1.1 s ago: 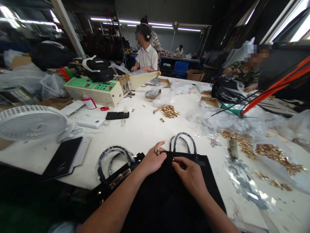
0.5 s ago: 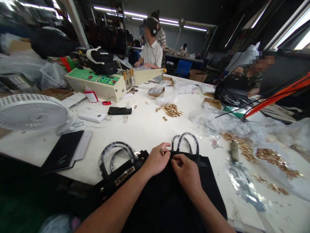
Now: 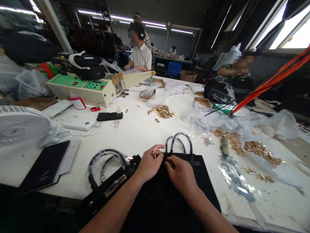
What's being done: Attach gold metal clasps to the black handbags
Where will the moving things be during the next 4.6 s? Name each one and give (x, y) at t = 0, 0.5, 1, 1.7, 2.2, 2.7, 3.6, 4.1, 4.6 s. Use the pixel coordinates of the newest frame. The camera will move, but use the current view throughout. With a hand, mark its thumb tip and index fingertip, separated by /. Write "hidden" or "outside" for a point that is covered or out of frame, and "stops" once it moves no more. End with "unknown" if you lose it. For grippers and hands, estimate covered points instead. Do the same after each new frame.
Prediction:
black handbag with wrapped handles: (170, 191) (170, 190) (174, 187) (175, 186) (176, 178) (200, 174) (188, 172) (188, 183) (187, 186)
gold metal clasp: (155, 155) (154, 155) (155, 155) (153, 153) (155, 153) (192, 156) hidden hidden hidden
small gold clasp plate: hidden (168, 163) hidden hidden (184, 159) (261, 167) hidden hidden hidden
small gold clasp piece: hidden hidden hidden hidden hidden hidden (252, 162) (249, 165) (199, 172)
left hand: (163, 155)/(166, 147) (163, 155)/(166, 149) (165, 154)/(166, 150) (168, 155)/(166, 151) (168, 152)/(167, 147) (190, 155)/(189, 145) (189, 160)/(192, 157) (191, 162)/(192, 161) (201, 161)/(199, 152)
right hand: (167, 163)/(165, 163) (168, 163)/(168, 164) (168, 161)/(169, 158) (171, 162)/(168, 163) (191, 161)/(187, 157) (265, 168)/(258, 164) (257, 161)/(250, 159) (249, 167)/(244, 161) (205, 172)/(200, 172)

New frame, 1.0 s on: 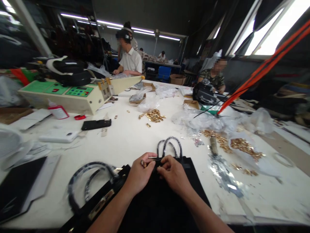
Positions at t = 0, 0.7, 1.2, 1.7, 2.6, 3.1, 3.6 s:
black handbag with wrapped handles: (164, 195) (165, 194) (167, 185) (189, 178) (178, 177) (179, 189) (178, 193)
gold metal clasp: (144, 164) (142, 161) (143, 161) (180, 160) hidden hidden hidden
small gold clasp plate: hidden hidden (173, 164) (244, 162) hidden hidden hidden
small gold clasp piece: hidden hidden hidden hidden (236, 159) (234, 162) (189, 175)
left hand: (154, 162)/(156, 156) (157, 162)/(156, 157) (157, 158)/(156, 154) (179, 159)/(177, 149) (179, 164)/(182, 160) (181, 166)/(181, 164) (190, 164)/(188, 154)
right hand: (158, 168)/(159, 165) (160, 169)/(157, 170) (180, 165)/(176, 162) (247, 163)/(241, 160) (240, 157)/(235, 156) (234, 164)/(229, 158) (194, 176)/(189, 176)

